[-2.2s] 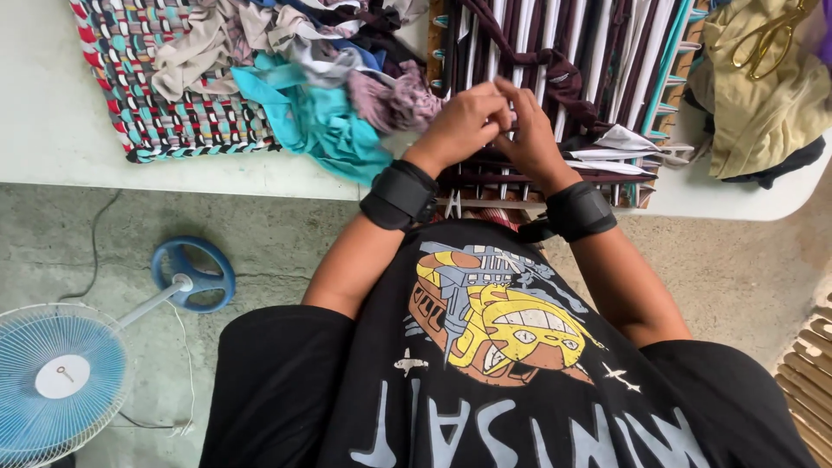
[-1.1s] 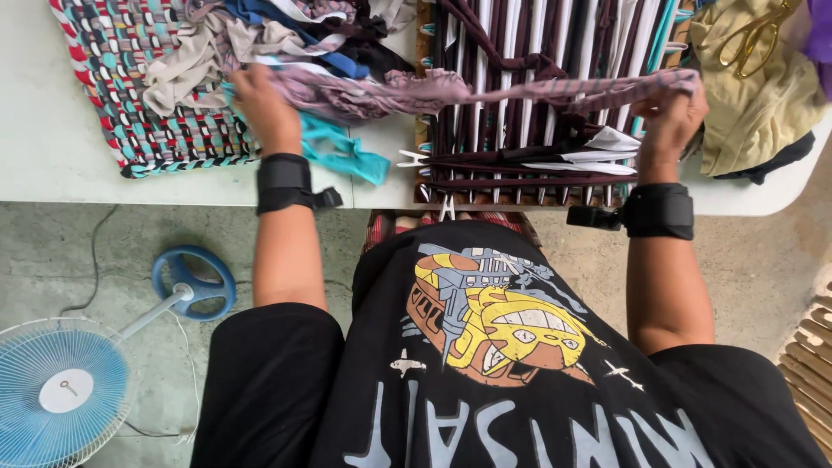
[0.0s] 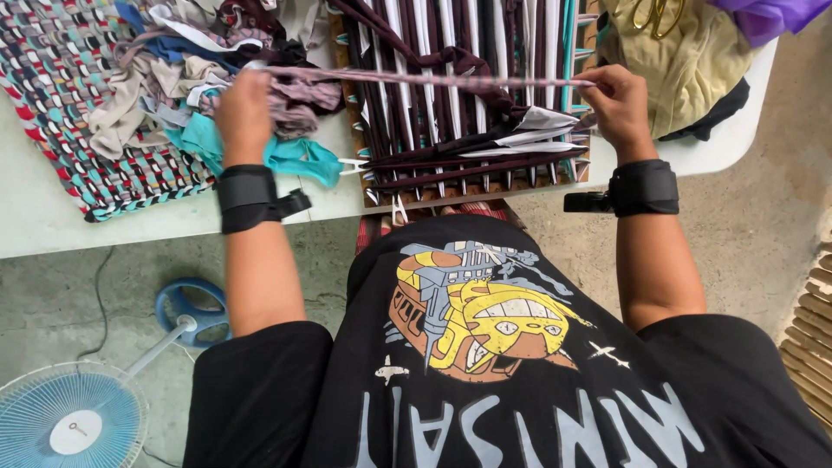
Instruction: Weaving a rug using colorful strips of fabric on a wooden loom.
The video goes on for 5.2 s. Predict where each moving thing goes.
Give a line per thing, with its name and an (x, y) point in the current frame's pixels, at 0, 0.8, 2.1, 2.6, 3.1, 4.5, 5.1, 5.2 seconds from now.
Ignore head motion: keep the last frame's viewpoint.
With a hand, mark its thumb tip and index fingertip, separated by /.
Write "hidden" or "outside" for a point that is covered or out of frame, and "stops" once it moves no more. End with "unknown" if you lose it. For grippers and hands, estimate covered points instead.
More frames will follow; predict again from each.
pink striped fabric strip: (312, 88) (280, 113) stops
black fabric strip: (504, 120) (504, 120) (583, 77) (521, 77) (509, 75) (559, 47) (600, 31) (594, 33)
left hand: (266, 76)/(261, 86) (490, 113)/(490, 96) (563, 77)/(581, 28) (479, 65)/(474, 54) (468, 61)/(462, 56) (526, 25)/(514, 24) (539, 12)/(545, 6) (539, 4)/outside
right hand: (579, 85)/(576, 80) (513, 110)/(502, 104) (562, 48)/(563, 42) (595, 48)/(594, 47) (572, 75)/(571, 71) (529, 34)/(539, 29) (558, 20)/(564, 17) (551, 21)/(558, 18)

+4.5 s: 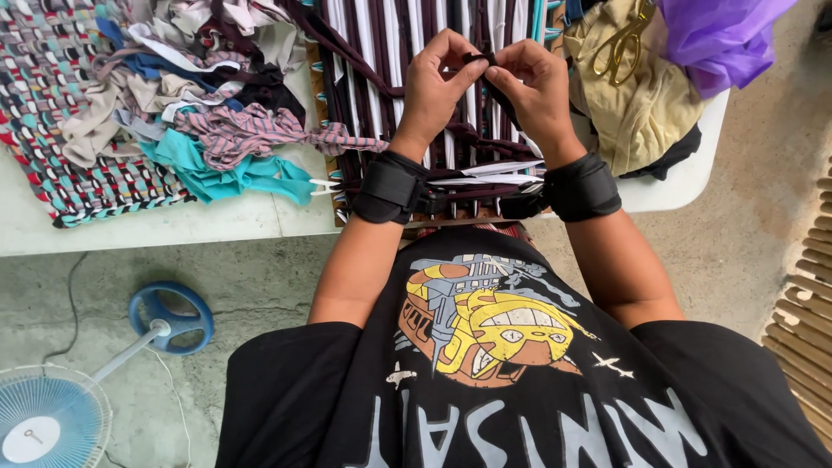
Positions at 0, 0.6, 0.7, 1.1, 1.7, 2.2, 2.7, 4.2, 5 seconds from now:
black fabric strip: (495, 91) (515, 88) (511, 88) (505, 79) (500, 77) (506, 79) (538, 63) (551, 57) (499, 64)
gold scissors: (625, 45) (625, 45) (625, 45) (625, 45) (625, 45) (658, 17) (640, 40) (617, 38) (650, 28)
left hand: (485, 62)/(475, 61) (496, 52)/(501, 47) (495, 45)/(502, 38) (488, 40)/(487, 15) (486, 36)/(488, 28) (492, 38)/(491, 31) (537, 17)/(537, 9) (555, 3)/(556, 2) (486, 8)/(484, 7)
right hand: (489, 70)/(499, 66) (513, 59)/(519, 57) (507, 60)/(513, 58) (505, 43)/(510, 39) (515, 35)/(517, 36) (595, 71)/(619, 58) (603, 92)/(627, 46) (571, 120)/(592, 65) (617, 87)/(629, 58)

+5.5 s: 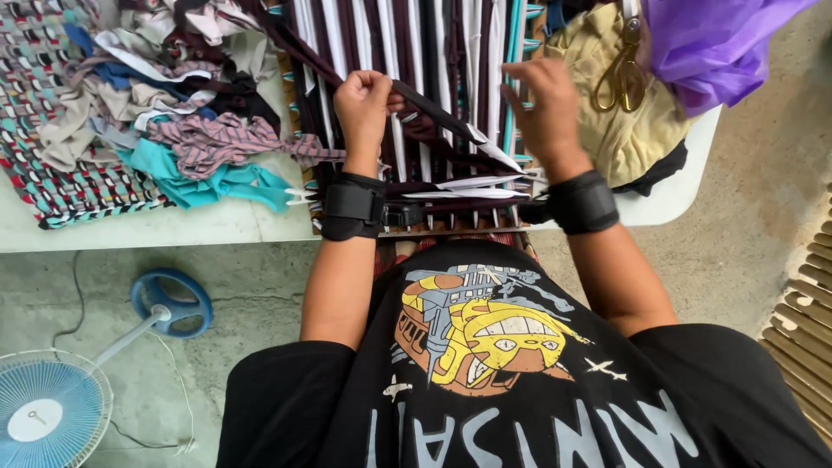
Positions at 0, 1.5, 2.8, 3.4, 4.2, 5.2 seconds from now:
pink striped fabric strip: (227, 142) (260, 149) stops
black fabric strip: (432, 112) (476, 131) (471, 126) (474, 124) (463, 112) hidden
left hand: (387, 75)/(386, 78) (451, 134)/(443, 124) (456, 111)/(454, 108) (463, 118)/(457, 112) (446, 100)/(450, 100) (459, 117)/(461, 100)
right hand: (504, 88)/(509, 71) (482, 110)/(478, 116) (472, 110)/(474, 110) (468, 100)/(466, 104) (450, 122)/(451, 118) (465, 113)/(466, 114)

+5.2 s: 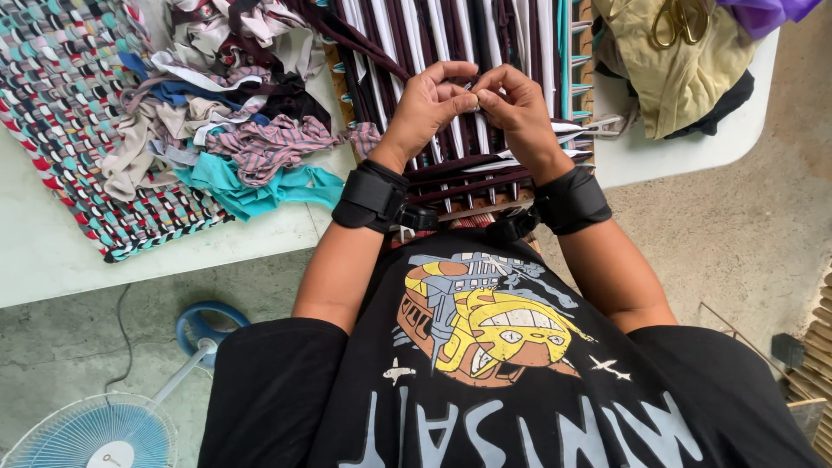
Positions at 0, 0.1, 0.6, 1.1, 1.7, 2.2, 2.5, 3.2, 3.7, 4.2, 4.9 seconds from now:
left hand: (474, 96)/(475, 79) (474, 98)/(483, 81) (466, 91)/(467, 90) (475, 105)/(470, 102) (472, 90)/(473, 87) (471, 85)/(465, 84) (472, 89)/(480, 91) (472, 91)/(474, 83) (465, 80)/(471, 72) (469, 75)/(475, 69) (478, 103)/(483, 91)
right hand: (480, 91)/(480, 92) (480, 92)/(483, 91) (477, 96)/(475, 85) (479, 91)/(484, 90) (473, 94)/(481, 85) (481, 83)/(485, 80) (483, 84)/(489, 77) (478, 85)/(487, 77) (478, 90)/(482, 84) (482, 108)/(486, 104) (481, 99)/(488, 96)

